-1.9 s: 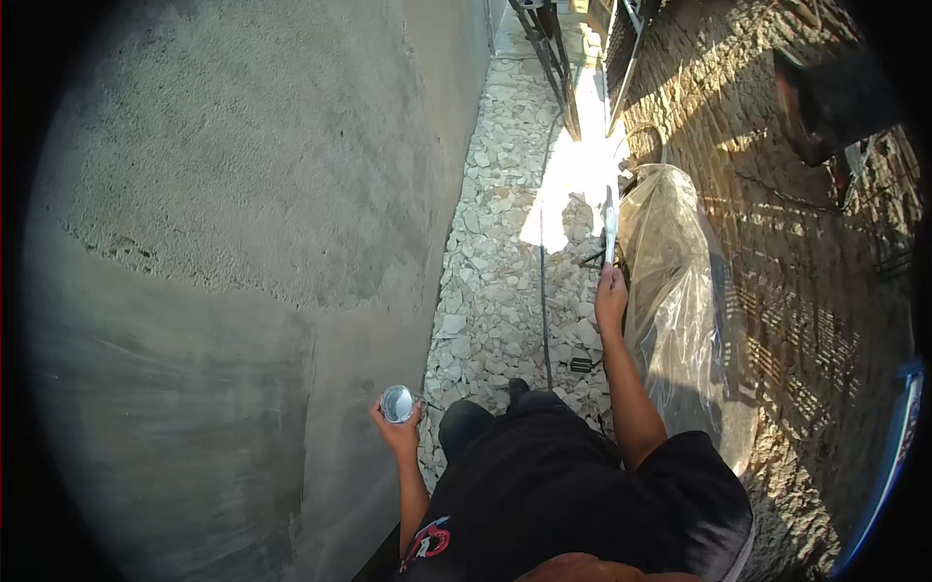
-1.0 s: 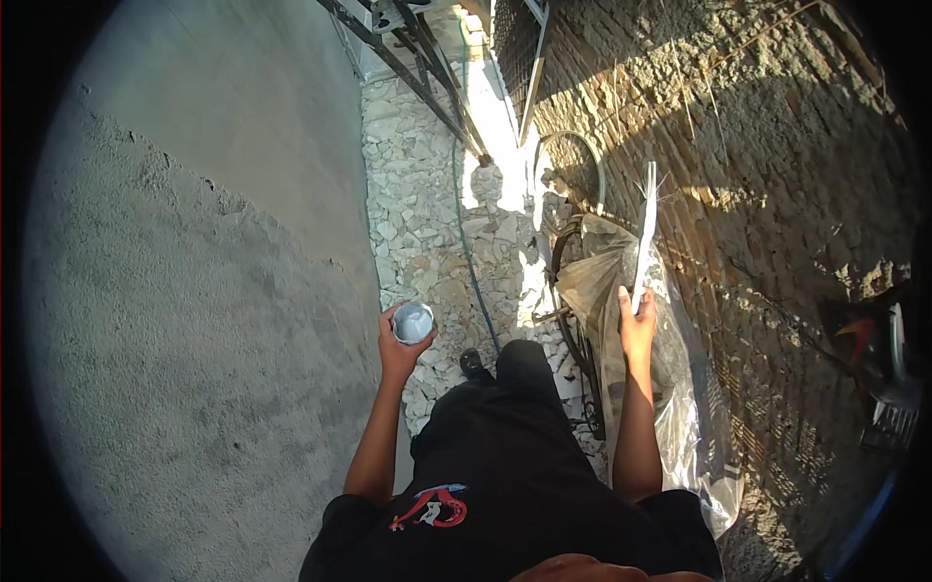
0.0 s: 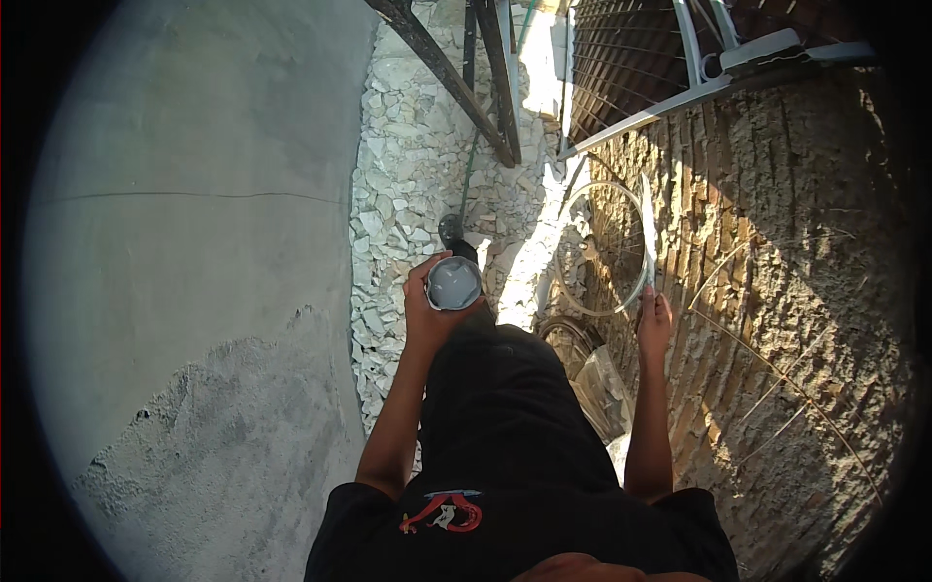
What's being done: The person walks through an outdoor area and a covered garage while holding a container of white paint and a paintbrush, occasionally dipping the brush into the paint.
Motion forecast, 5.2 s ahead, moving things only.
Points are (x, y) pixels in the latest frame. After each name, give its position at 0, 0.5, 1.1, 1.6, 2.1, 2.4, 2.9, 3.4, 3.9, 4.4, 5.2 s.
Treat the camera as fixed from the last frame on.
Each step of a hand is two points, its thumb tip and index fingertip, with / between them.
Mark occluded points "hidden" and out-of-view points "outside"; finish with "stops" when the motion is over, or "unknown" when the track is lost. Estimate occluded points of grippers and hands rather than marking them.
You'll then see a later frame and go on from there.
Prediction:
small plastic cup of white paint: (453, 284) (500, 123) (566, 9) (579, 6) outside outside outside outside outside outside outside
white paint-covered paintbrush: (650, 240) (637, 105) (661, 21) (683, 15) (661, 39) (653, 58) (645, 53) outside outside outside outside
left hand: (479, 301)/(440, 260) (517, 150)/(492, 94) (592, 36)/outside (601, 28)/outside outside outside outside outside unknown
right hand: (650, 291)/(641, 302) (643, 151)/(637, 164) (678, 59)/(674, 68) (693, 53)/(690, 62) (683, 65)/(684, 74) (673, 82)/(678, 90) (663, 72)/(669, 83) outside/(667, 8) (666, 6)/(669, 14) outside/(670, 4) outside

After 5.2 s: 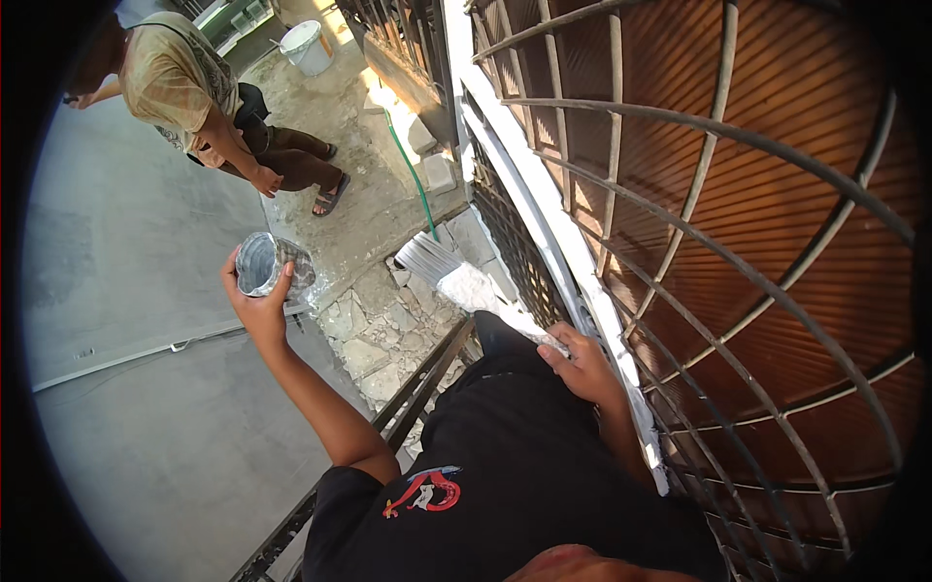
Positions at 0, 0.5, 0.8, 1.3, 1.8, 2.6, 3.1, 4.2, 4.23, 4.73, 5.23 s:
small plastic cup of white paint: (268, 265) (294, 132) (279, 135) (249, 119) (211, 61) (219, 42) (226, 31) (229, 9) (230, 10) outside outside
white paint-covered paintbrush: (475, 291) (422, 173) (429, 141) (384, 82) (324, 46) outside outside outside outside outside outside
left hand: (286, 262)/(242, 248) (313, 141)/(277, 119) (302, 138)/(267, 124) (265, 120)/(241, 111) (223, 63)/(209, 52) (230, 42)/(215, 37) (234, 31)/(223, 26) (236, 8)/(229, 5) (237, 8)/(229, 6) outside outside
right hand: (542, 348)/(544, 343) (477, 216)/(487, 220) (477, 185)/(485, 192) (410, 111)/(421, 122) (325, 69)/(330, 77) outside outside outside outside outside outside

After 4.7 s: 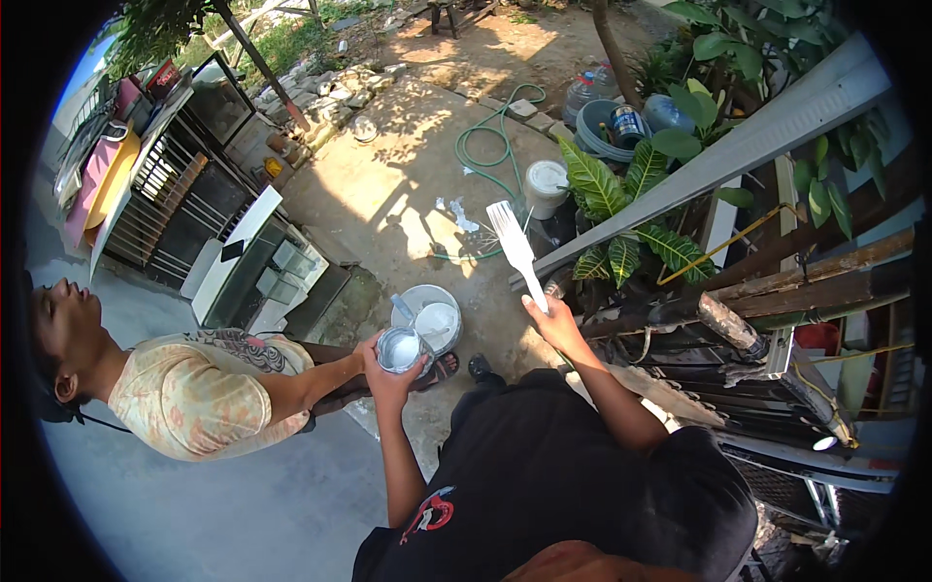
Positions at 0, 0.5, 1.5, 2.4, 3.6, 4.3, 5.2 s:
small plastic cup of white paint: (399, 351) (361, 266) (350, 151) (338, 57) (412, 4) outside outside
white paint-covered paintbrush: (518, 253) (490, 141) (493, 83) (507, 168) (529, 3) (528, 39) outside
left hand: (427, 359)/(386, 335) (384, 277)/(350, 251) (365, 154)/(341, 146) (347, 61)/(334, 53) (419, 7)/(412, 2) outside outside
right hand: (526, 299)/(532, 313) (482, 191)/(492, 197) (494, 100)/(496, 114) (501, 180)/(505, 195) (520, 8)/(516, 15) (517, 41)/(514, 45) outside

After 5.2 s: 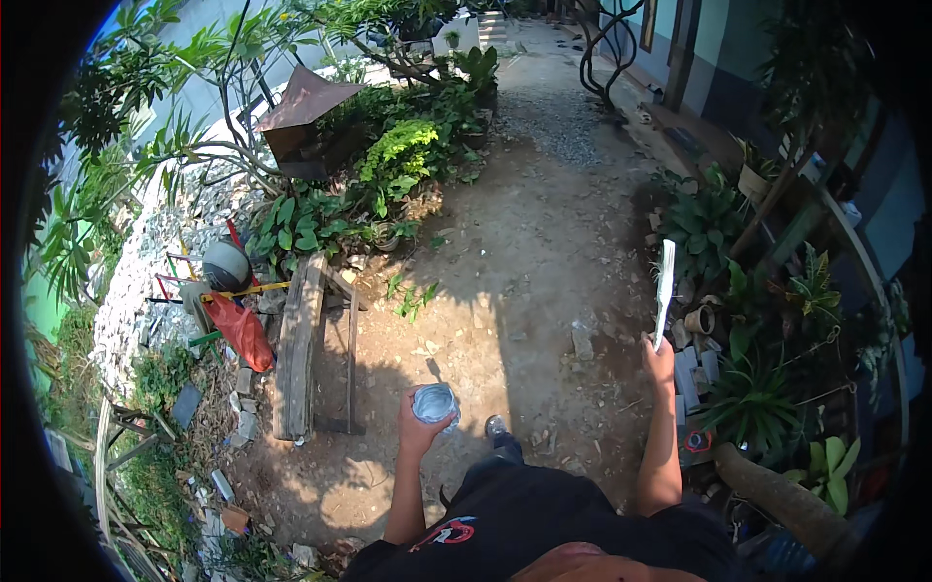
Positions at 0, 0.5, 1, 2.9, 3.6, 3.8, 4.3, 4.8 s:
small plastic cup of white paint: (434, 404) (465, 233) (452, 161) (526, 63) (504, 62) (502, 58) (500, 53) (502, 41)
white paint-covered paintbrush: (664, 295) (620, 421) hidden hidden (568, 113) (565, 96) (558, 90) (553, 80)
left hand: (454, 418)/(422, 392) (478, 249)/(459, 221) (467, 167)/(447, 155) (528, 66)/(523, 61) (509, 64)/(501, 61) (508, 60)/(499, 58) (505, 54)/(498, 52) (507, 43)/(500, 40)
right hand: (640, 337)/(644, 343) (599, 426)/(600, 435) (656, 67)/(646, 69) (616, 26)/(613, 30) (568, 111)/(572, 114) (565, 94)/(569, 97) (559, 85)/(562, 87) (552, 75)/(555, 77)

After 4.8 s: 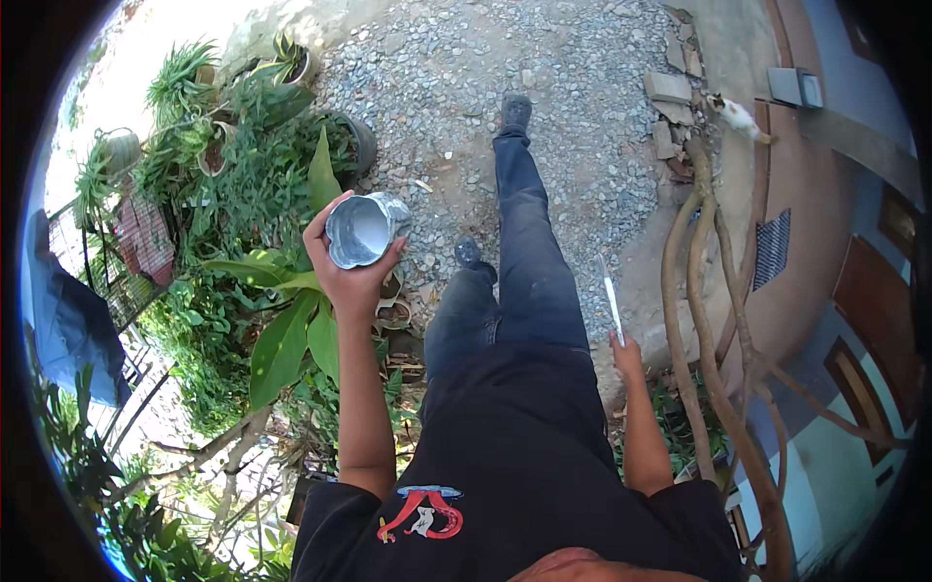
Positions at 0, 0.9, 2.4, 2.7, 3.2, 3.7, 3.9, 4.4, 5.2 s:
white paint-covered paintbrush: (612, 300) outside hidden hidden hidden hidden hidden hidden hidden
right hand: (611, 330)/(613, 341) (653, 13)/(662, 36) unknown

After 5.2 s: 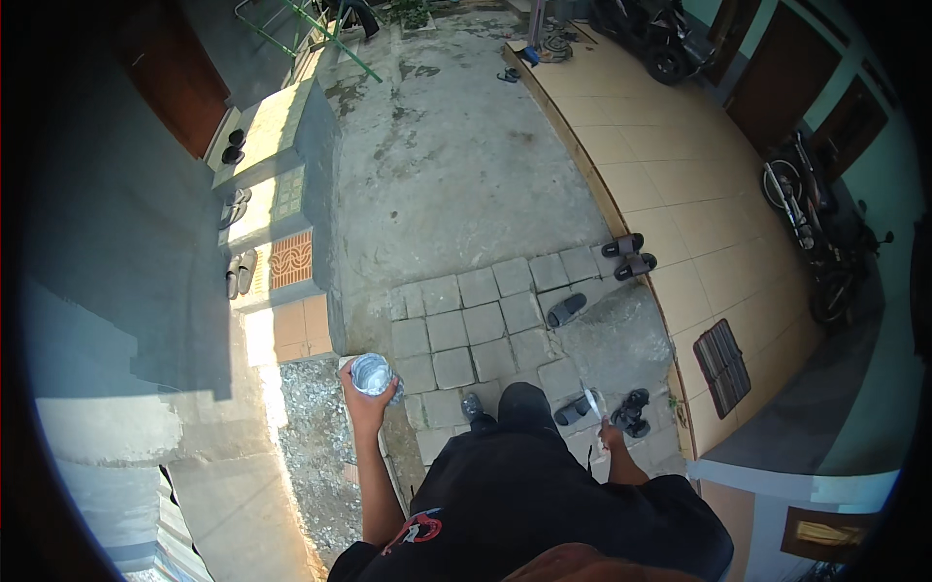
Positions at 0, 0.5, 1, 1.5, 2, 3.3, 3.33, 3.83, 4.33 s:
small plastic cup of white paint: (373, 375) (393, 204) (386, 138) (399, 86) (410, 58) (421, 16) (422, 15) outside outside
white paint-covered paintbrush: (594, 406) (566, 307) (518, 112) (469, 86) (431, 51) outside outside outside outside
left hand: (397, 383)/(358, 361) (413, 215)/(383, 193) (402, 143)/(378, 131) (411, 91)/(396, 82) (420, 60)/(406, 54) (422, 20)/(421, 12) (423, 20)/(422, 12) (432, 2)/outside outside
right hand: (603, 413)/(598, 435) (576, 317)/(568, 340) (530, 132)/(530, 149) (483, 97)/(482, 110) (452, 51)/(456, 59) outside outside outside outside

